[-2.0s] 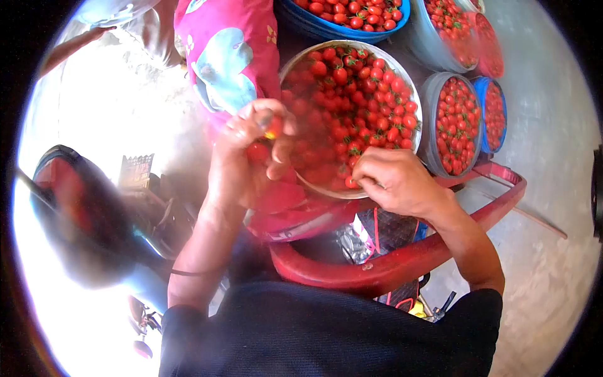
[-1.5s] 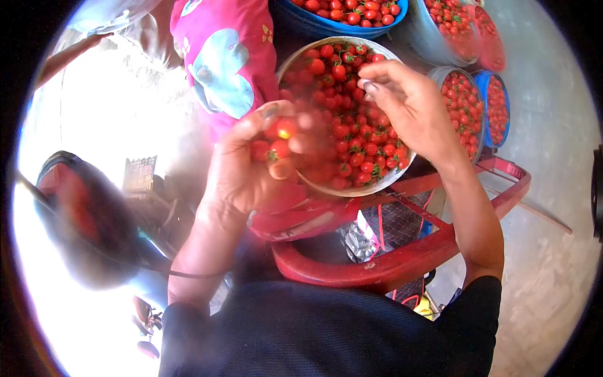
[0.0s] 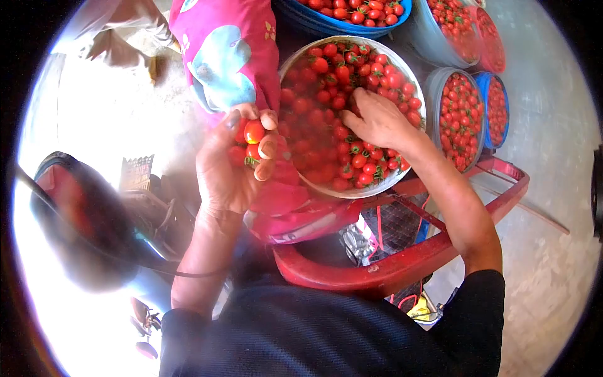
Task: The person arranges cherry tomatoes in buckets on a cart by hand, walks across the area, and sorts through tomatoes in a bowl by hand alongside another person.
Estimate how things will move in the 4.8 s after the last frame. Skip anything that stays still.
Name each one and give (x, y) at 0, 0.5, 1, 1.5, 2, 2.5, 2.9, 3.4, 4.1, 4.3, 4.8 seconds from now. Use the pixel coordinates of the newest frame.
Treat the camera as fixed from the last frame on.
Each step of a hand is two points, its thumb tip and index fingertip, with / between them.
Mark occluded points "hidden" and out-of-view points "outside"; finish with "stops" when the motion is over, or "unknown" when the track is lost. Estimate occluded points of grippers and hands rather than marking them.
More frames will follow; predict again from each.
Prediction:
right hand: (344, 113)/(361, 103) (340, 118)/(355, 111) (342, 135)/(347, 121) (347, 163)/(340, 142) (354, 176)/(345, 159) (355, 176)/(343, 157) (342, 180)/(335, 169) (355, 114)/(356, 107) (345, 116)/(355, 108) (345, 117)/(354, 108) (336, 117)/(348, 109)

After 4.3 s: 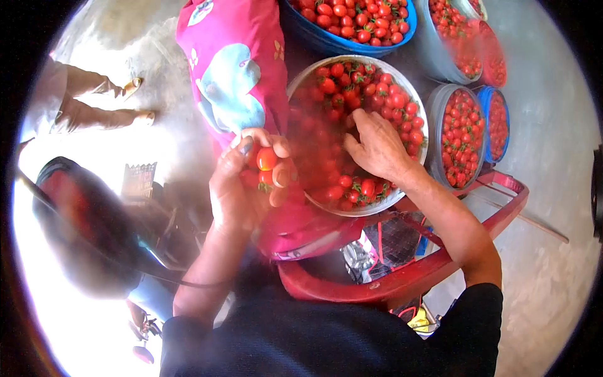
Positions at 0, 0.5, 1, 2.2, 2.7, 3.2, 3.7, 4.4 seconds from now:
right hand: (350, 137)/(359, 128) (341, 137)/(353, 129) (335, 140)/(343, 134) (378, 176)/(370, 161) (377, 161)/(379, 149) (396, 143)/(398, 133) (422, 129)/(423, 121) (415, 114)/(419, 106)

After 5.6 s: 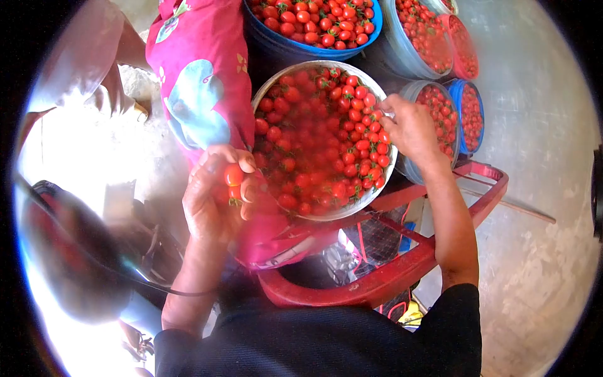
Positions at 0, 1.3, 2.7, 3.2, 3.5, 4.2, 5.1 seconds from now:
handful of cherry tomatoes: (231, 182) (233, 182) (243, 198) (245, 200) (246, 200) (228, 204) (249, 188)
left hand: (205, 156)/(229, 155) (205, 157)/(231, 156) (220, 177)/(253, 179) (218, 186)/(254, 181) (218, 185)/(254, 181) (194, 185)/(232, 182) (245, 175)/(264, 172)
right hand: (384, 117)/(387, 108) (397, 133)/(383, 108) (297, 212)/(284, 200) (295, 207)/(282, 192) (298, 202)/(290, 186) (344, 149)/(339, 135) (286, 128)/(286, 112)

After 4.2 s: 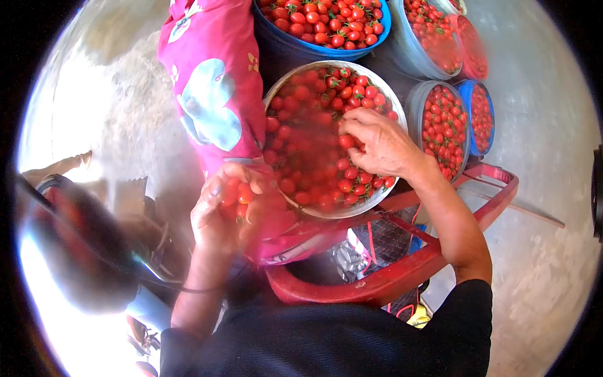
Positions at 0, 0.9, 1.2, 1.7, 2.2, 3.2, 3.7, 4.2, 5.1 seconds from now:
handful of cherry tomatoes: (237, 198) (259, 182) (253, 185) (245, 184) (238, 183) (230, 183) (233, 182) stops
left hand: (205, 178)/(242, 176) (255, 168)/(274, 167) (226, 171)/(259, 169) (216, 177)/(252, 168) (210, 180)/(247, 166) (194, 178)/(233, 163) (196, 177)/(236, 162) (197, 176)/(239, 163) (201, 175)/(238, 162)
right hand: (354, 148)/(349, 134) (297, 125)/(297, 110) (299, 134)/(299, 119) (300, 145)/(301, 126) (326, 149)/(326, 134) (382, 135)/(381, 121) (295, 136)/(284, 120) (275, 153)/(277, 129) (284, 167)/(281, 149)

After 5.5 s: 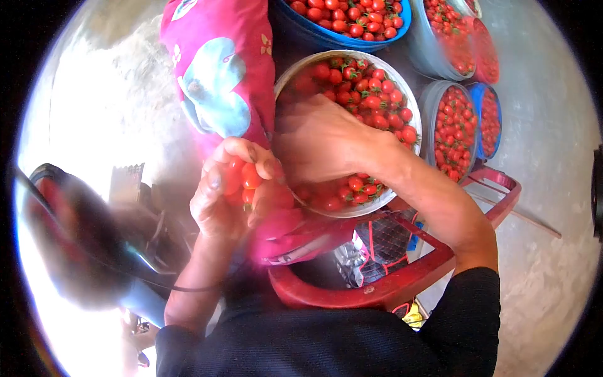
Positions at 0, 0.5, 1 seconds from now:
handful of cherry tomatoes: (242, 179) (239, 180) (260, 159)
few red cherry tomatoes: hidden (348, 150) (383, 154)
left hand: (204, 172)/(248, 155) (198, 175)/(247, 158) (282, 159)/(285, 148)
right hand: (299, 165)/(299, 150) (350, 155)/(345, 138) (384, 159)/(377, 145)

